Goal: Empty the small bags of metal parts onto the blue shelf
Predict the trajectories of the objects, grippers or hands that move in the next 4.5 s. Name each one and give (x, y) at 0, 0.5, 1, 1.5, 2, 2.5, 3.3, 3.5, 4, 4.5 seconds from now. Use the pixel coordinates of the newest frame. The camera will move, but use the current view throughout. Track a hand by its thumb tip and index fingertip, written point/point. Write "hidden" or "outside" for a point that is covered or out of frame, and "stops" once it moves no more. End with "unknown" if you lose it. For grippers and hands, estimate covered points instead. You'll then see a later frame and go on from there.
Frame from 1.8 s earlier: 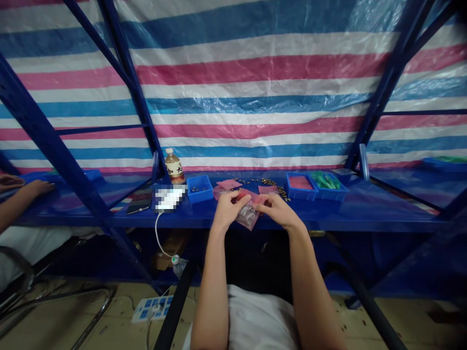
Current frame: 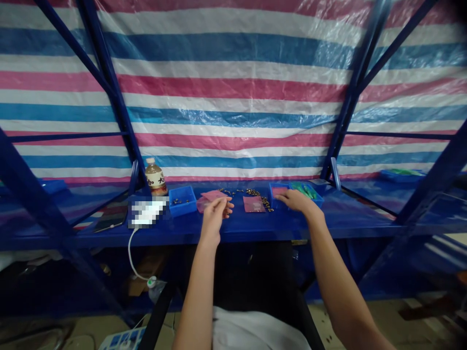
small pink plastic bag: (253, 204) (253, 204) (253, 204) (253, 204) (247, 203) (247, 204) (227, 198) (226, 198) (235, 213) (234, 212)
left hand: (228, 199)/(230, 199) (228, 199)/(230, 201) (226, 200)/(230, 201) (227, 200)/(230, 202) (226, 199)/(228, 201) (221, 198)/(224, 200) (228, 199)/(227, 205) (230, 201)/(228, 203) (232, 210)/(231, 207) (230, 206)/(228, 202)
right hand: (276, 196)/(277, 200) (274, 205)/(274, 199) (272, 196)/(275, 195) (267, 193)/(271, 197) (245, 197)/(245, 197) (247, 209)/(246, 210) (242, 197)/(243, 199) (242, 198)/(241, 201) (237, 210)/(237, 207) (238, 207)/(236, 205)

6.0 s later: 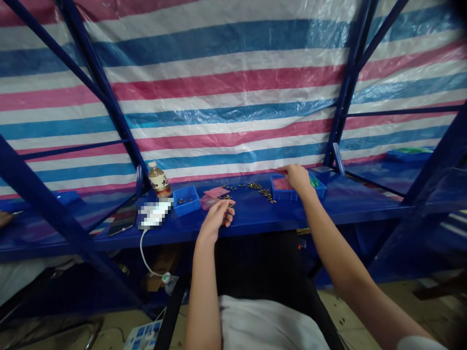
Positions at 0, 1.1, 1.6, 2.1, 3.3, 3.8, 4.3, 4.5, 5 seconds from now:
left hand: (231, 200)/(234, 203) (232, 200)/(235, 205) (208, 197)/(212, 200) (215, 202)/(220, 204) (229, 203)/(229, 203) (182, 198)/(181, 197) (187, 204)/(185, 201) (209, 202)/(210, 199) (234, 208)/(234, 207)

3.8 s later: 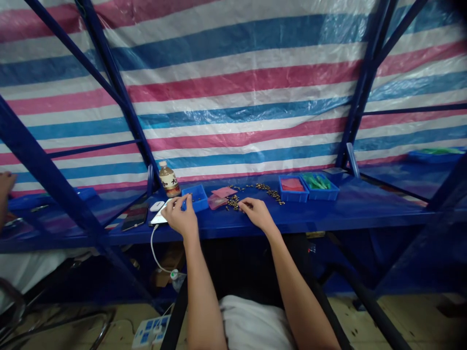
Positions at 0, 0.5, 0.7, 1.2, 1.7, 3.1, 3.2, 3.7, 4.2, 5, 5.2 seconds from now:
left hand: (191, 197)/(190, 196) (196, 203)/(193, 199) (217, 201)/(218, 199) (241, 208)/(242, 207) (242, 210)/(242, 209) (231, 206)/(229, 206) (231, 207)/(229, 207) (237, 203)/(235, 203) (240, 203)/(236, 202) (238, 206)/(236, 203) (215, 194)/(212, 192)

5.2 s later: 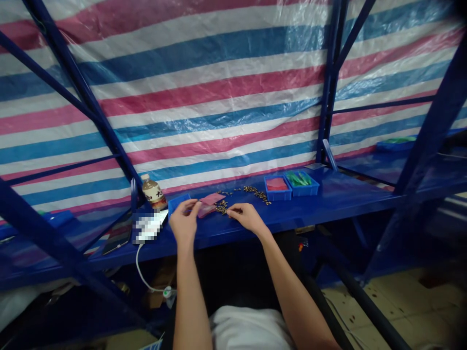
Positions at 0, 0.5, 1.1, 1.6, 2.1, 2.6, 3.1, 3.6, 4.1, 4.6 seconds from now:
left hand: (200, 203)/(197, 201) (185, 206)/(182, 204) (218, 210)/(219, 208) (232, 215)/(232, 212) (228, 213)/(225, 211) (228, 214)/(227, 212) (226, 212)/(227, 215) (172, 201)/(170, 203) (183, 208)/(184, 208) (216, 209)/(218, 208)
right hand: (228, 212)/(226, 215) (229, 213)/(225, 210) (231, 213)/(227, 212) (230, 209)/(227, 201) (229, 210)/(229, 215) (230, 212)/(229, 216) (230, 214)/(228, 217) (229, 212)/(229, 217) (230, 213)/(225, 207) (234, 211)/(229, 212)

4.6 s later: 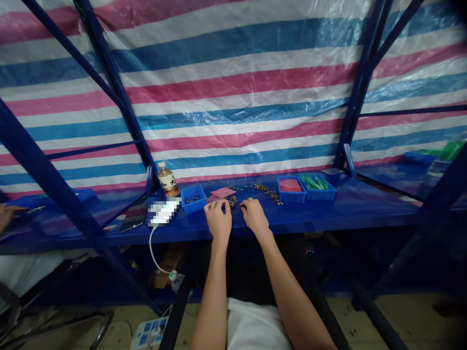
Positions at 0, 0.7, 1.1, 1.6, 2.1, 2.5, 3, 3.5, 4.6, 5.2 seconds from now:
left hand: (228, 202)/(229, 202) (240, 208)/(240, 206) (237, 208)/(238, 206) (197, 194)/(196, 194) (216, 198)/(215, 197) (235, 206)/(236, 205) (230, 204)/(232, 204) (235, 202)/(236, 204) (188, 192)/(185, 195) (233, 205)/(233, 204)

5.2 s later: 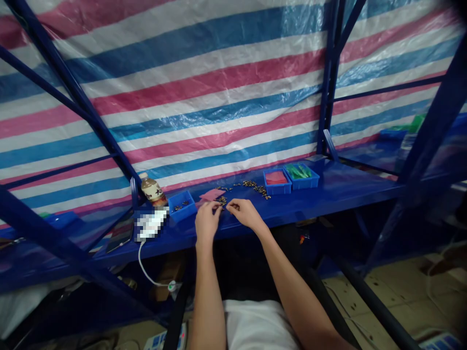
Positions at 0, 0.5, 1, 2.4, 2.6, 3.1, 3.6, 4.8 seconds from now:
left hand: (220, 207)/(221, 206) (222, 209)/(219, 213) (220, 211)/(219, 211) (225, 209)/(225, 208) (216, 205)/(216, 205) (190, 202)/(189, 199) (220, 207)/(220, 206) (223, 205)/(222, 205)

